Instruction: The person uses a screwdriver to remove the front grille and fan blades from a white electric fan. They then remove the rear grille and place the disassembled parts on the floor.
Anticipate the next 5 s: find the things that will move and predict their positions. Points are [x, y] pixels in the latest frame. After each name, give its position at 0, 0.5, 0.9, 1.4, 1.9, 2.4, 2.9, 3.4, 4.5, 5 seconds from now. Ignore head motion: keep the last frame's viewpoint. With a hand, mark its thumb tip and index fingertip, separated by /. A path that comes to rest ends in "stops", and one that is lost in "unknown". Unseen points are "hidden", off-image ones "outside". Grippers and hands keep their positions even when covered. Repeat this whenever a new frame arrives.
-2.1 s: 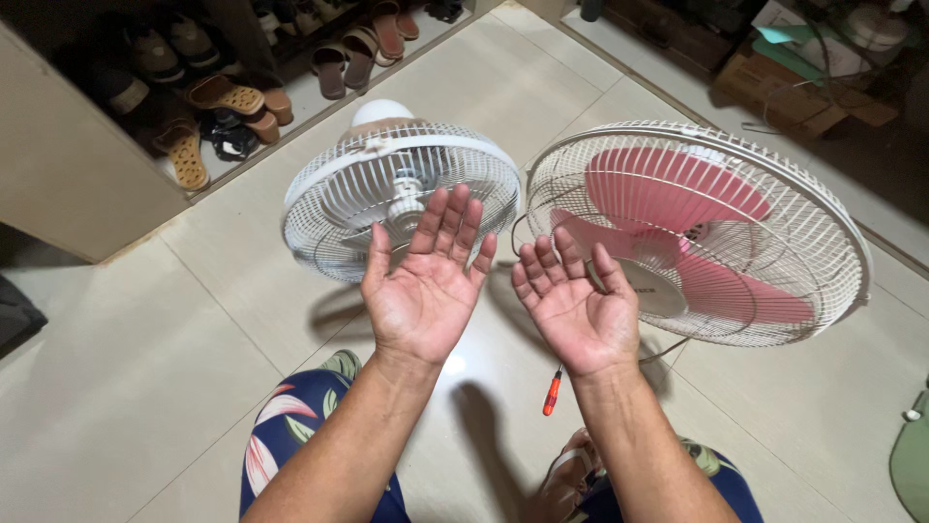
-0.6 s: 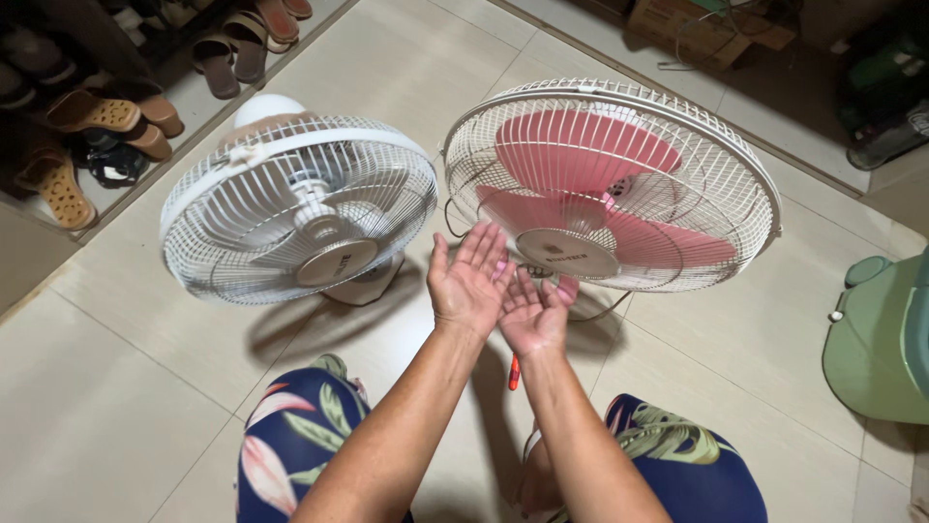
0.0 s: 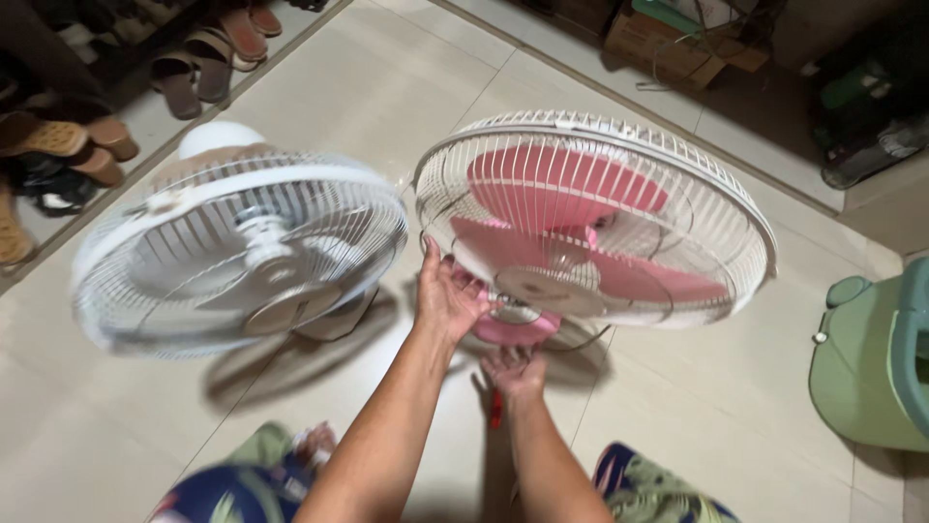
orange-handled screwdriver: [496, 401] [496, 401] [496, 401] [489, 411] [414, 353] [387, 292] [410, 307] [224, 314] [244, 289] [196, 296]
white electric fan: [250, 250] [250, 250] [250, 250] [250, 250] [250, 250] [233, 300] [190, 339] [173, 364] [162, 361] [160, 356]
left hand: [427, 240]/[462, 251] [453, 249]/[462, 244] [474, 219]/[473, 226] [471, 222]/[482, 242] [233, 210]/[226, 157] [160, 347]/[64, 267] [158, 368]/[74, 266] [160, 318]/[158, 296] [165, 330]/[157, 312] [143, 312]/[154, 301]
right hand: [540, 341]/[516, 339] [527, 319]/[515, 303] [542, 302]/[531, 283] [479, 408]/[503, 408] [435, 310]/[437, 311] [398, 240]/[391, 229] [418, 270]/[412, 269] [306, 299]/[314, 263] [324, 278]/[329, 246] [303, 277]/[294, 245]

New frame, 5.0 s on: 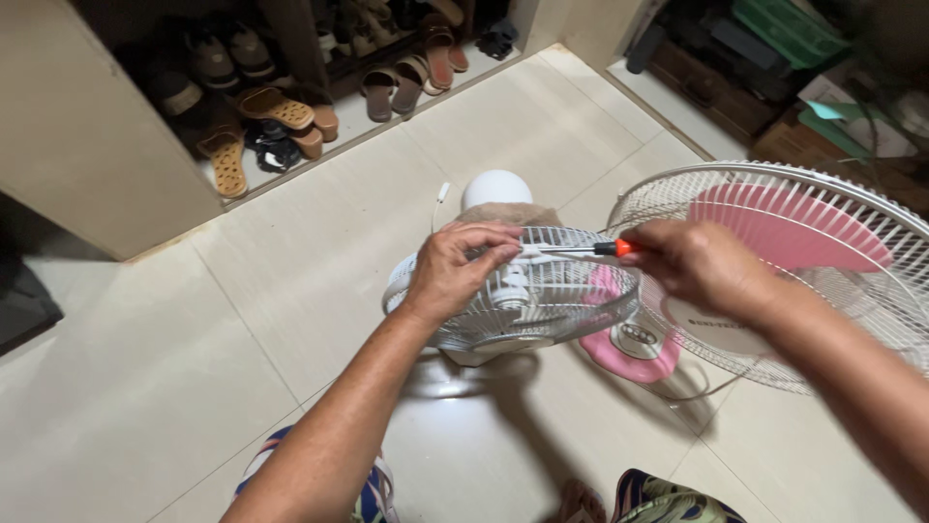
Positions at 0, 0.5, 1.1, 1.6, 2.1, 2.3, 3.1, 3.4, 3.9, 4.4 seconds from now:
left hand: [516, 252]/[519, 247] [511, 252]/[519, 250] [508, 247]/[517, 244] [512, 250]/[514, 249] [512, 245]/[514, 245] [512, 244]/[514, 241] [525, 272]/[522, 246] stops
right hand: [626, 264]/[620, 239] [639, 267]/[628, 255] [631, 261]/[624, 239] [645, 267]/[630, 258] [630, 258]/[624, 241] [627, 251]/[629, 234] [641, 271]/[634, 243] [633, 261]/[637, 243] [632, 270]/[628, 249] [626, 272]/[620, 261]

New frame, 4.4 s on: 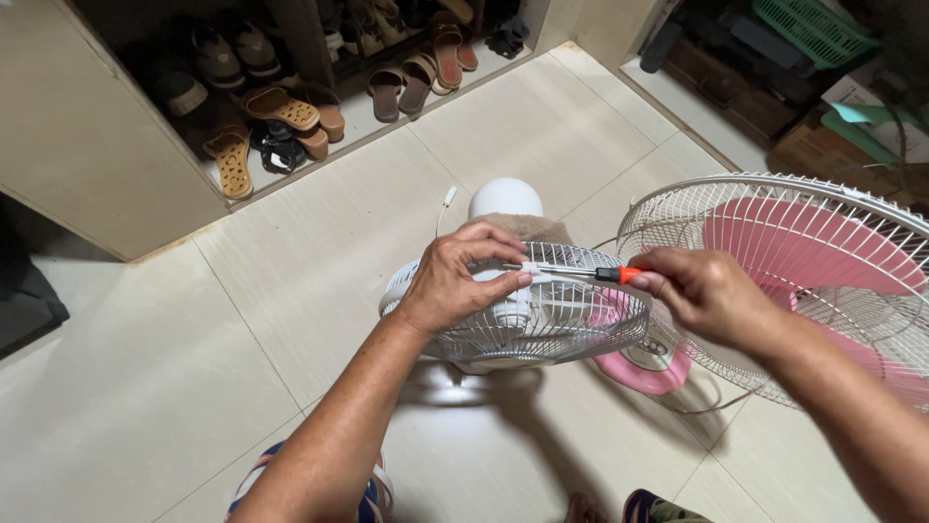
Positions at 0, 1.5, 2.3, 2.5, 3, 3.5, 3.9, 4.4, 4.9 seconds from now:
orange-handled screwdriver: [620, 275] [644, 253] [633, 264] [627, 264] [624, 266] [630, 269] [614, 273] [617, 290] [612, 279]
right hand: [636, 283]/[629, 271] [670, 266]/[662, 243] [658, 283]/[647, 256] [648, 275]/[644, 256] [637, 277]/[635, 271] [639, 283]/[625, 274] [619, 281]/[621, 263] [638, 284]/[639, 316] [621, 293]/[609, 284]

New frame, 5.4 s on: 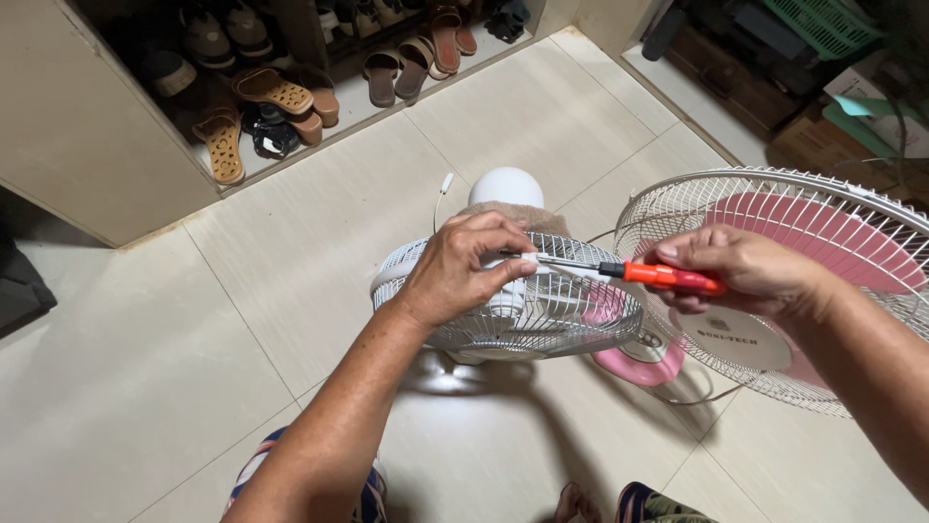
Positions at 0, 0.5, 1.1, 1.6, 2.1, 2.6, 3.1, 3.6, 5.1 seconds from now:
orange-handled screwdriver: [624, 270] [616, 276] [610, 274] [605, 271] [598, 265] [596, 268] [604, 269] [602, 274] [610, 275]
left hand: [533, 268]/[531, 252] [531, 267]/[528, 253] [525, 261]/[523, 252] [522, 268]/[513, 244] [515, 260]/[517, 248] [513, 259]/[513, 247] [521, 260]/[520, 243] [499, 260]/[501, 250] [514, 263]/[516, 259]
right hand: [660, 250]/[635, 272] [631, 276]/[642, 297] [616, 289]/[610, 271] [625, 274]/[618, 295] [612, 273]/[616, 300] [601, 284]/[607, 281] [619, 271]/[610, 271] [628, 270]/[613, 286] [626, 275]/[615, 295]

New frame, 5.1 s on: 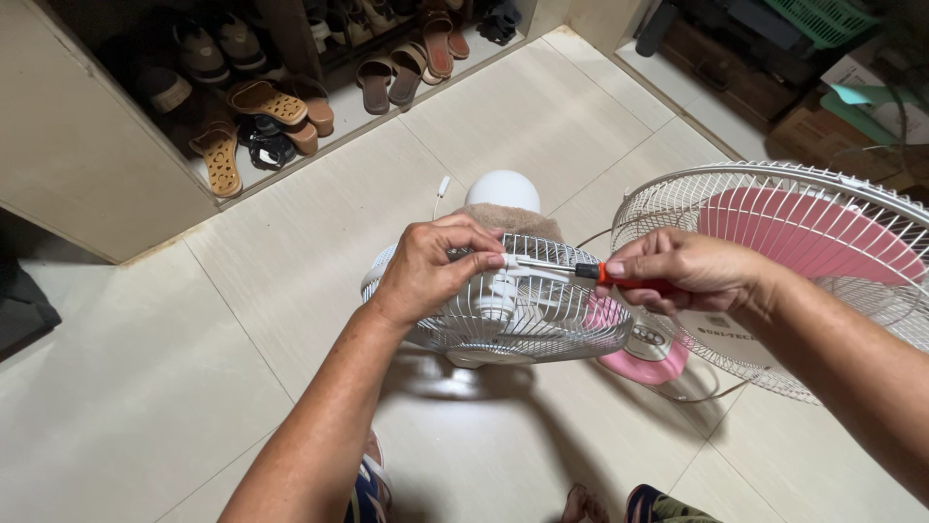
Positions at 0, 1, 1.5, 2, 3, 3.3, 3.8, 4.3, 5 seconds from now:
left hand: [501, 262]/[502, 258] [503, 259]/[504, 255] [506, 261]/[506, 254] [501, 251]/[501, 248] [505, 262]/[511, 259] [507, 262]/[508, 258] [509, 274]/[512, 263] [518, 276]/[514, 267] [511, 272]/[505, 256]
right hand: [615, 270]/[605, 291] [627, 254]/[614, 281] [626, 272]/[622, 294] [606, 270]/[608, 249] [625, 271]/[615, 261] [614, 274]/[614, 253] [637, 273]/[633, 301] [615, 273]/[609, 289] [624, 274]/[608, 282]

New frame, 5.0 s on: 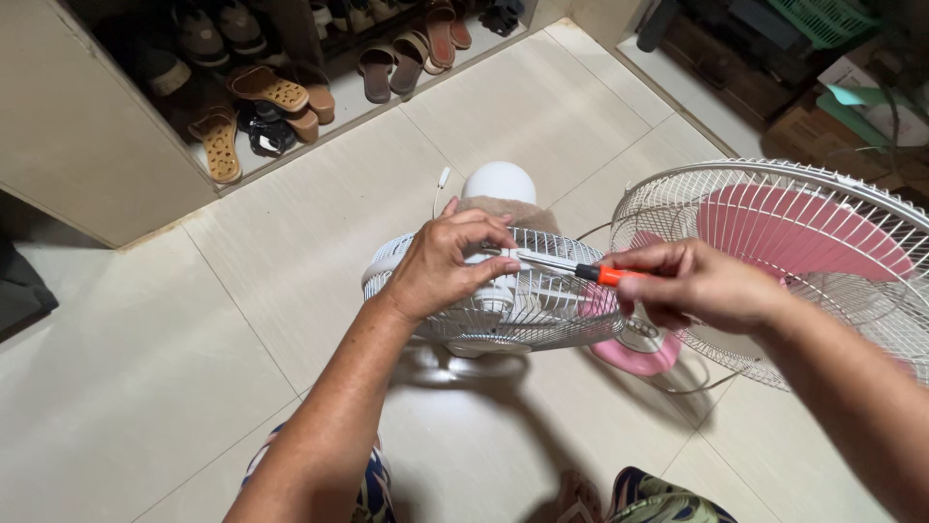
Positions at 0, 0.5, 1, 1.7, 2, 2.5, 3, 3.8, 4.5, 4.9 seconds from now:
orange-handled screwdriver: [599, 275] [603, 268] [605, 273] [602, 266] [601, 260] [604, 276] [602, 264] [600, 302] [615, 259] [605, 277]
right hand: [629, 276]/[613, 283] [632, 268]/[617, 281] [617, 290]/[616, 263] [624, 276]/[612, 283] [617, 273]/[617, 257] [639, 273]/[630, 303] [635, 281]/[621, 261] [634, 281]/[627, 308] [650, 248]/[636, 261] [633, 275]/[623, 304]

